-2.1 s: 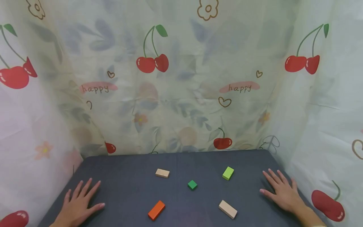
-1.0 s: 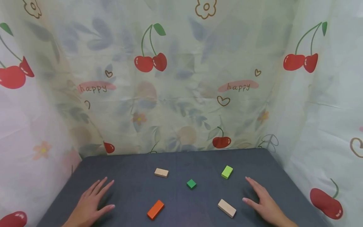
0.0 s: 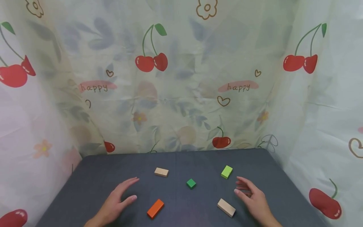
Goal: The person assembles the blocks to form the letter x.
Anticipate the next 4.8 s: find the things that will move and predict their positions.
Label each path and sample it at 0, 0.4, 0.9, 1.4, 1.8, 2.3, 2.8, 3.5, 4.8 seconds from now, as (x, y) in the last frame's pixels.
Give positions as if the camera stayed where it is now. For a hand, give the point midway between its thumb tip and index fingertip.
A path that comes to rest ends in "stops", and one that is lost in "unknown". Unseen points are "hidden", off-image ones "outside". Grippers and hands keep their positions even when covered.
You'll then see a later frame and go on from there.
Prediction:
long natural wood block: (226, 207) (226, 207) (226, 207) (226, 207) (226, 207) (224, 205) (225, 205) (224, 204) (219, 196)
left hand: (141, 183) (149, 182) (163, 179) (174, 177) (180, 175) (185, 176) (189, 177) stops
right hand: (233, 180) (230, 181) (224, 184) (220, 189) (218, 194) (218, 199) (218, 200) (218, 200) (214, 192)

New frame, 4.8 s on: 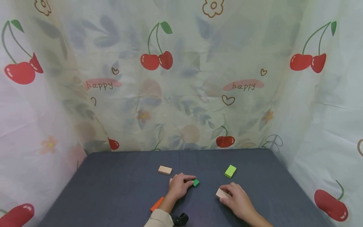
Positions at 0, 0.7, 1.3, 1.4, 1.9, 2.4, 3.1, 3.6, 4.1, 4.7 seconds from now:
long natural wood block: (223, 195) (221, 189) (218, 189) (217, 189) (214, 189) (211, 189) (207, 188) (204, 187) stops
right hand: (218, 191) (217, 185) (214, 185) (213, 185) (209, 184) (207, 185) (204, 185) (200, 184) stops

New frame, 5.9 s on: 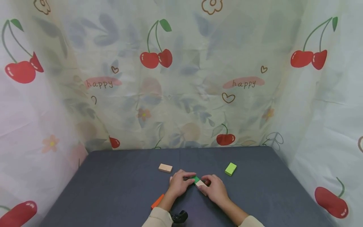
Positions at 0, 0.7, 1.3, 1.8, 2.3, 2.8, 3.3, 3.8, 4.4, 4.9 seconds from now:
left hand: (195, 174) (197, 181) (200, 185) stops
right hand: (200, 180) (209, 174) (213, 175) (215, 171) (220, 166) (222, 167) (223, 168) (223, 169) (224, 170) (224, 172)

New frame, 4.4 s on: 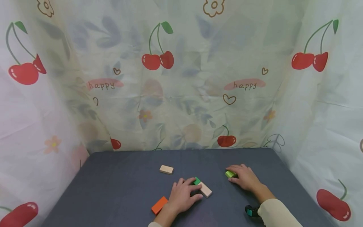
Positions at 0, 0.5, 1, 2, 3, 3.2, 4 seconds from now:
lime green block: (230, 174) (231, 175) (230, 176) (225, 173) (217, 167) (216, 168) (212, 172)
right hand: (225, 172) (225, 174) (224, 175) (220, 171) (212, 166) (211, 167) (207, 171)

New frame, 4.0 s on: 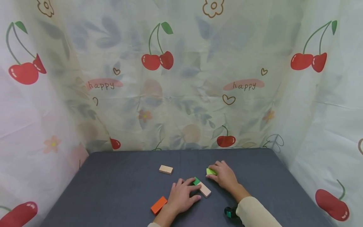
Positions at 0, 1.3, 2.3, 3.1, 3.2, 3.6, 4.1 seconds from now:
lime green block: (212, 172) (206, 175) (203, 178) stops
right hand: (207, 171) (201, 173) (200, 176) (199, 173) (199, 172) (199, 172) (201, 170)

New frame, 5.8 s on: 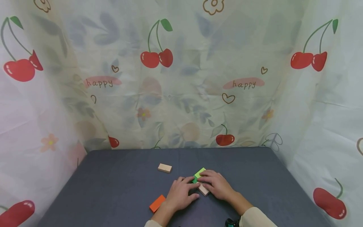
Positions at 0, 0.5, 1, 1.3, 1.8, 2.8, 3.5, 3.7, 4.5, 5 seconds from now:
orange block: (157, 203) (157, 203) (157, 203) (157, 203) (157, 203) (157, 203) (157, 203) (157, 203) (163, 202) (164, 198)
left hand: (200, 186) (198, 186) (197, 186) (197, 186) (196, 186) (183, 185) (178, 192) (177, 194) (170, 197) (168, 193)

